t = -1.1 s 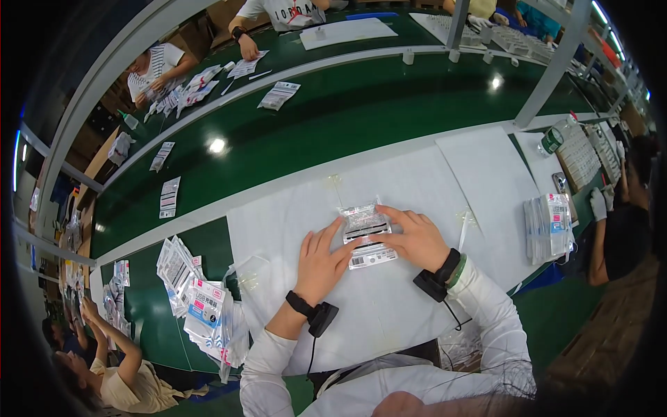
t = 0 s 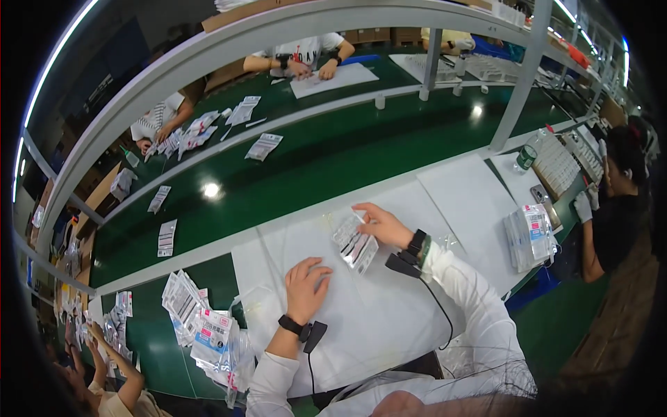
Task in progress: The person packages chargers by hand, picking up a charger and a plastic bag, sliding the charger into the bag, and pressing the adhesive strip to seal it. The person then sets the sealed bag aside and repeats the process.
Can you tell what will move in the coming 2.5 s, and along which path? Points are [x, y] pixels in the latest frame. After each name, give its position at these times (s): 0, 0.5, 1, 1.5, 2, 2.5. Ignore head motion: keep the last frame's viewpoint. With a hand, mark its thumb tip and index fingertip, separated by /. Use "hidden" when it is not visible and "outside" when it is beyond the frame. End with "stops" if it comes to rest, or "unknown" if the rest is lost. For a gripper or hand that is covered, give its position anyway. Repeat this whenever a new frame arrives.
bagged charger with barcode: [355, 243] [302, 175] stops
pink and blue printed plastic bag: [213, 336] [213, 336] [213, 336] [213, 336] [215, 328] [281, 286]
left hand: [327, 280]/[330, 272] [329, 278]/[332, 270] [313, 289]/[315, 277] [210, 358]/[201, 348] [229, 342]/[218, 330] [286, 307]/[283, 293]
right hand: [358, 228]/[356, 208] [363, 244]/[361, 225] [365, 252]/[359, 239] [374, 248]/[367, 236] [378, 246]/[369, 236] [373, 273]/[348, 261]

